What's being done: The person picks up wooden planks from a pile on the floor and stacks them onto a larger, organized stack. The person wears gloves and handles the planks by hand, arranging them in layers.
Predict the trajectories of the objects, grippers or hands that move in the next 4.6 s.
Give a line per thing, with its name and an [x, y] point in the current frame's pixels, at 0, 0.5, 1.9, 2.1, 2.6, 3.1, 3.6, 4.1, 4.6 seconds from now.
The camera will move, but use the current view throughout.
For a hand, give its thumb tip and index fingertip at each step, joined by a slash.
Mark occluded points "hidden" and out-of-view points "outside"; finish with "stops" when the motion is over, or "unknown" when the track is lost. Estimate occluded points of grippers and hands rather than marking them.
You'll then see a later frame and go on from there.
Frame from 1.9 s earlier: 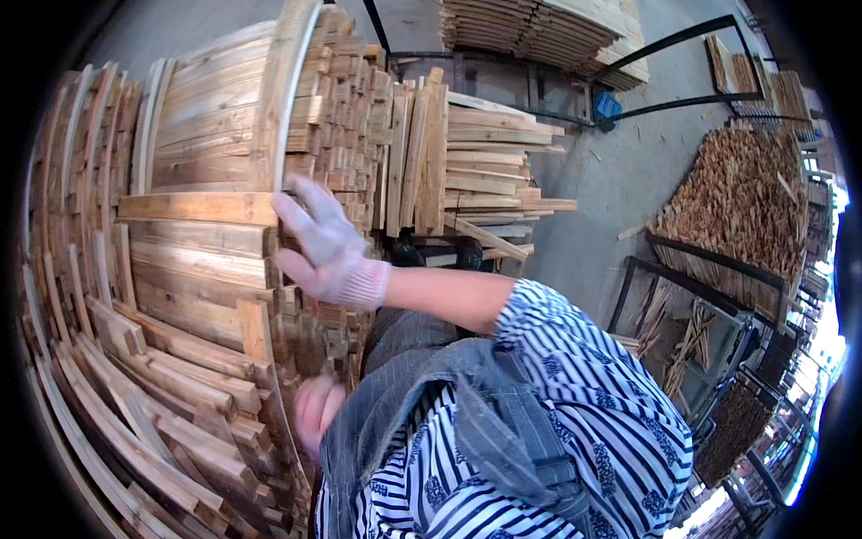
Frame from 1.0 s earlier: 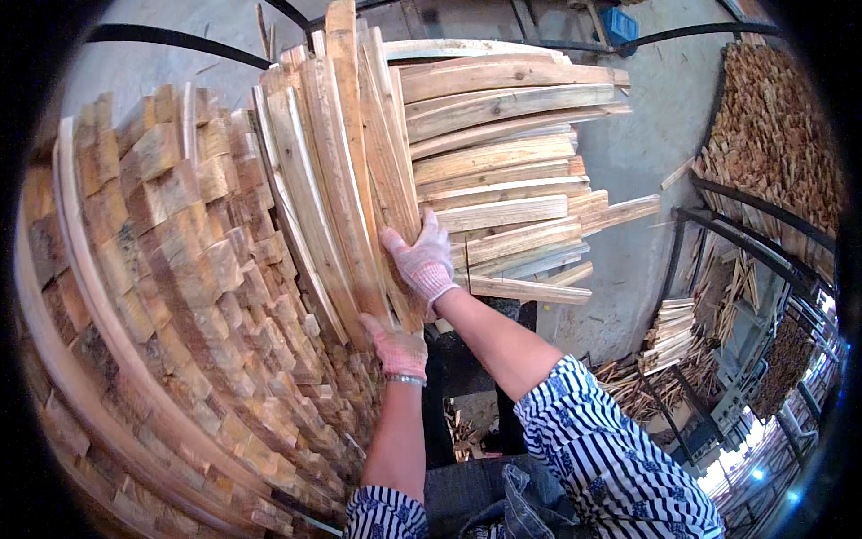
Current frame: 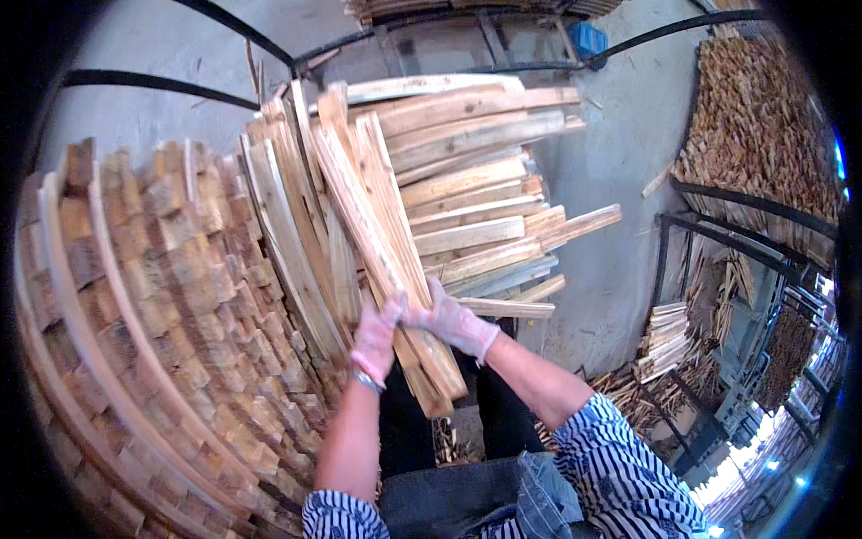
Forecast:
bundle of wooden planks: [391, 249] [500, 484] hidden hidden hidden hidden hidden hidden hidden
left hand: [395, 296]/[382, 283] [468, 442]/[493, 422] unknown
right hand: [397, 317]/[427, 283] [504, 453]/[499, 431] unknown

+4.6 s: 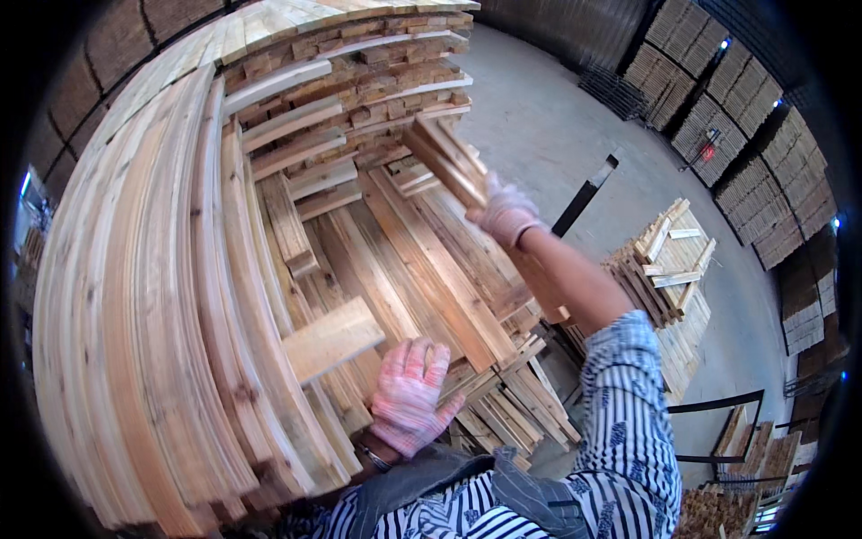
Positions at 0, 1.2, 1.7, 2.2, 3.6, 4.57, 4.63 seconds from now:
bundle of wooden planks: [488, 216] [453, 255] [468, 268] hidden hidden hidden hidden
bundle of wooden planks: hidden hidden [472, 369] [472, 369] [474, 370] [477, 400] [480, 404]
left hand: [458, 399]/[442, 345] [458, 399]/[444, 352] [469, 477]/[483, 450] [408, 402]/[407, 413] [467, 382]/[454, 370] [464, 396]/[456, 398] [468, 407]/[457, 404]
right hand: [470, 214]/[492, 177] [445, 233]/[453, 219] [577, 296]/[583, 285] [463, 428]/[467, 431] [473, 385]/[487, 397] [485, 407]/[484, 406] [485, 417]/[483, 415]

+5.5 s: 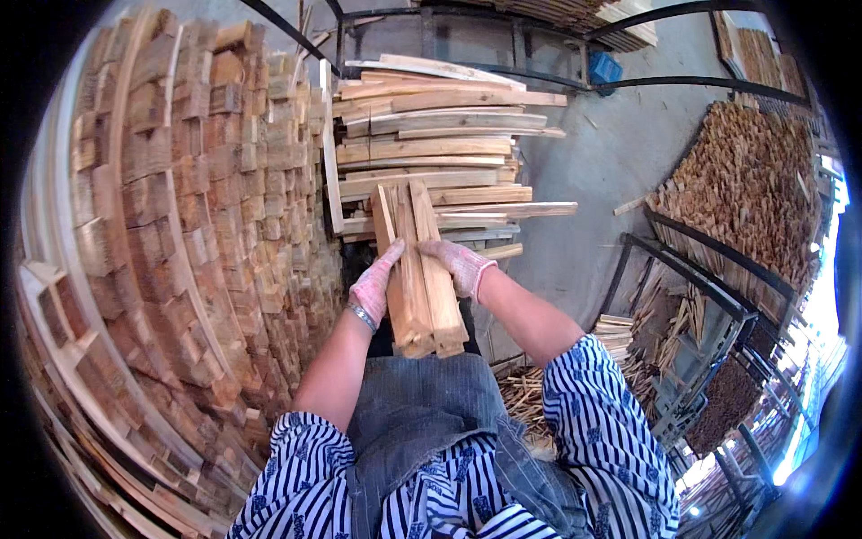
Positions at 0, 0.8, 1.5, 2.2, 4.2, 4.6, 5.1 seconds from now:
bundle of wooden planks: [419, 269] [95, 351] [90, 339] [74, 304] [56, 174] [44, 176] hidden
left hand: [404, 237]/[416, 246] outside/[154, 437] [104, 407]/[123, 380] [113, 401]/[125, 383] [186, 429]/[144, 413] [185, 430]/[145, 413] [172, 437]/[130, 421]
right hand: [420, 240]/[412, 248] outside/[171, 266] [60, 337]/[36, 286] unknown

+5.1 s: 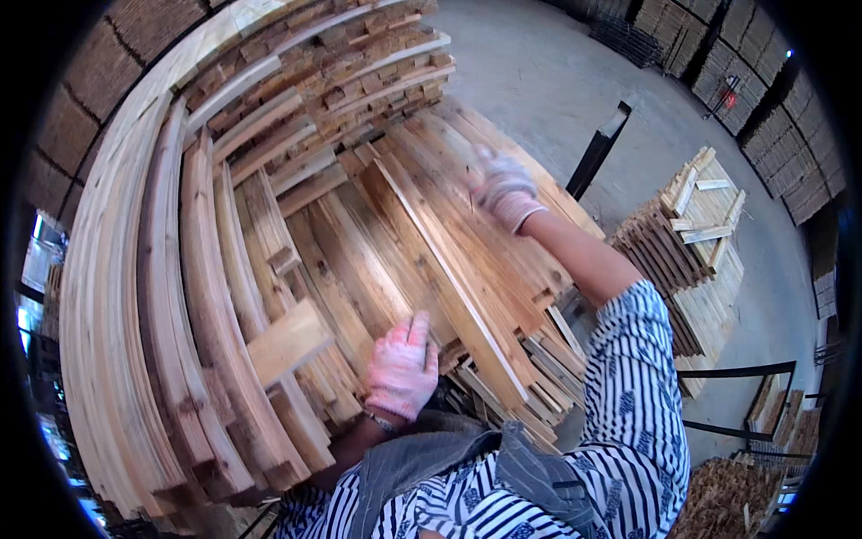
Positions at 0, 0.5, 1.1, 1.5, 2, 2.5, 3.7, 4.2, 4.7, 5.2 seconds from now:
thin wooden slat: [444, 280] [448, 263] [566, 334] [517, 295] [538, 278] [447, 228] [414, 162] [410, 150] stops
pale wooden plank: hidden hidden hidden hidden hidden hidden hidden [521, 338] [505, 332] [534, 381]
pale wooden plank: hidden hidden hidden hidden hidden hidden hidden [520, 408] [503, 407] [501, 432]
left hand: [430, 350]/[421, 315] [427, 332]/[412, 299] [411, 410]/[407, 376] [410, 403]/[405, 366] [418, 408]/[420, 366] [429, 422]/[427, 378] [413, 421]/[419, 393] [462, 419]/[457, 402] [479, 349]/[467, 339] [480, 393]/[474, 390]
right hand: [460, 185]/[478, 156] [435, 250]/[439, 216] [591, 313]/[619, 299] [539, 293]/[571, 287] [541, 305]/[564, 261] [442, 228]/[415, 220] [430, 223]/[430, 183] [503, 479]/[509, 476] [499, 417]/[508, 409] [496, 439]/[501, 434]

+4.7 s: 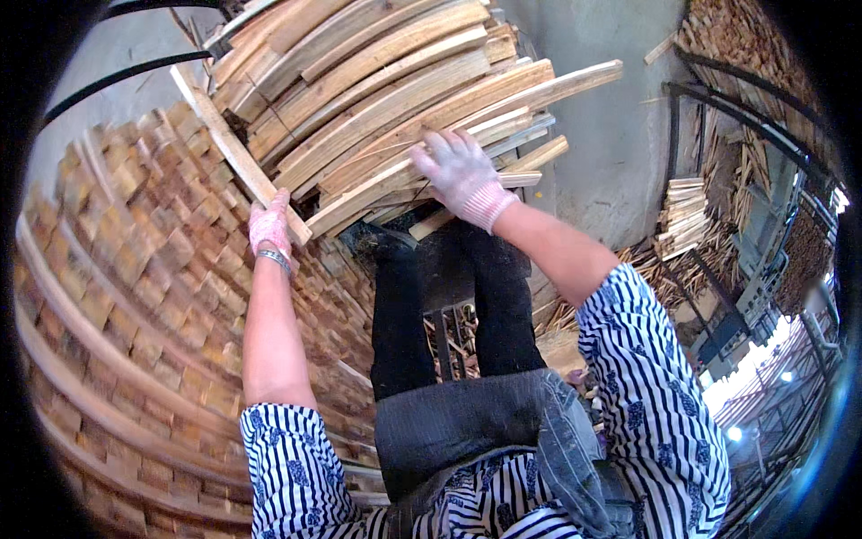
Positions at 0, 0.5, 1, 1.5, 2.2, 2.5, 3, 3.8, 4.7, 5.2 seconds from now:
pale wooden plank: [240, 155] [284, 213] hidden hidden hidden hidden hidden hidden hidden hidden
pale wooden plank: [418, 168] [467, 222] [196, 371] hidden [131, 501] [116, 491] [124, 523] hidden hidden hidden
bundle of wooden planks: hidden hidden hidden hidden hidden hidden hidden [461, 165] [427, 157] [433, 168]
left hand: [288, 186]/[276, 193] [342, 280]/[340, 271] [524, 508]/[452, 483] outside outside outside outside [410, 218]/[426, 225] [363, 215]/[392, 202] [384, 210]/[405, 187]
right hand: [439, 179]/[427, 154] [478, 236]/[473, 208] outside unknown

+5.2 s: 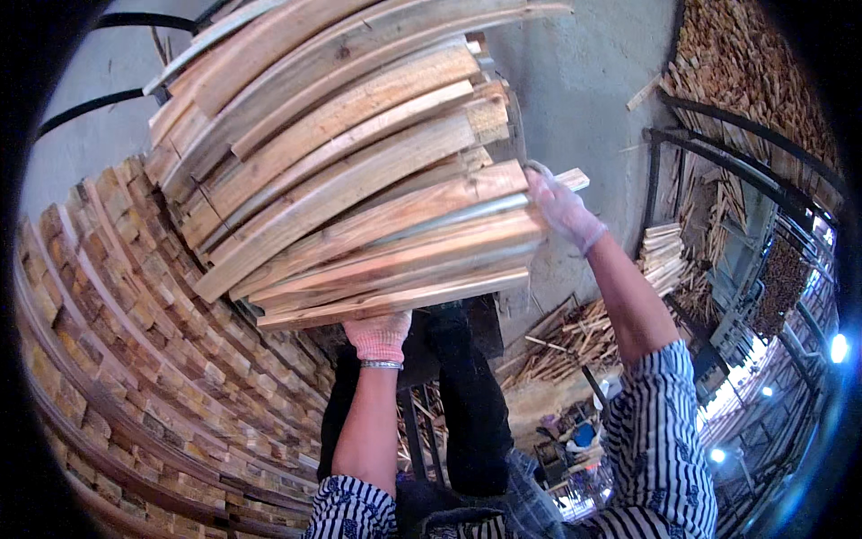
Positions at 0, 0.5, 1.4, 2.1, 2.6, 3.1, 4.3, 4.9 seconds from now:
bundle of wooden planks: [397, 256] [390, 289] [382, 326] [468, 496] hidden hidden hidden hidden
left hand: [341, 296]/[366, 269] [343, 312]/[367, 285] [374, 318]/[392, 300] outside/[491, 516] unknown
right hand: [530, 182]/[522, 178] [465, 256]/[473, 243] [387, 327]/[392, 270] [594, 522]/[554, 459] unknown

